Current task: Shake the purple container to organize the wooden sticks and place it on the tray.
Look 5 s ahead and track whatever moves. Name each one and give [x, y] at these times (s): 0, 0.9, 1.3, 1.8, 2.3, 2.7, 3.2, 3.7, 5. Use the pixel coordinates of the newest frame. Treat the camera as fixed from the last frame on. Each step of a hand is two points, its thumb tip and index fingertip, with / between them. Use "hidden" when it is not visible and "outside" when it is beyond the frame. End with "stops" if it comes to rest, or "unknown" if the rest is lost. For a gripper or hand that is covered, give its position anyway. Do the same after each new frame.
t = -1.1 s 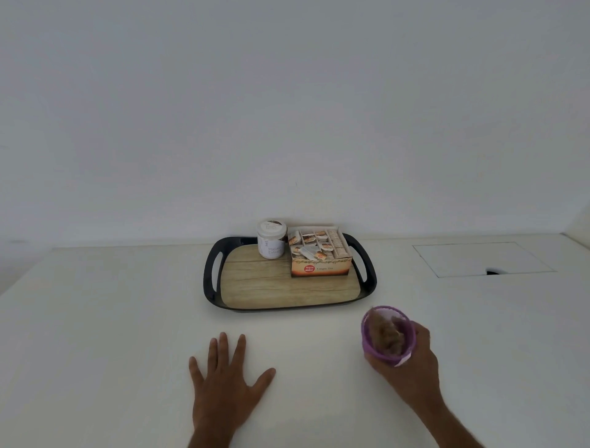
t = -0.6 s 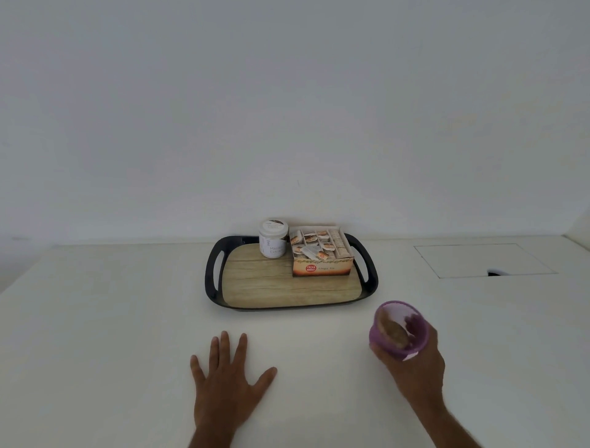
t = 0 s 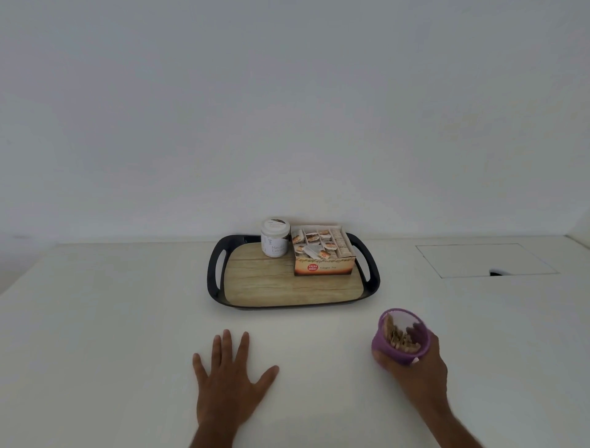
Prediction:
purple container of wooden sticks: [402, 336] [392, 341] [388, 344] [405, 329] [412, 326] [388, 335] [370, 334] [344, 319] [241, 239]
left hand: [275, 366]/[244, 337] [274, 366]/[243, 331] [273, 365]/[243, 330] [274, 365]/[244, 331] [273, 364]/[242, 330] [274, 365]/[244, 333] [272, 363]/[243, 330] [236, 341]/[222, 339] [207, 293]/[195, 273]
right hand: [374, 356]/[412, 326] [372, 371]/[397, 325] [371, 373]/[392, 321] [370, 346]/[411, 320] [373, 343]/[417, 318] [367, 354]/[404, 317] [352, 358]/[378, 314] [325, 339]/[349, 294] [224, 249]/[247, 238]

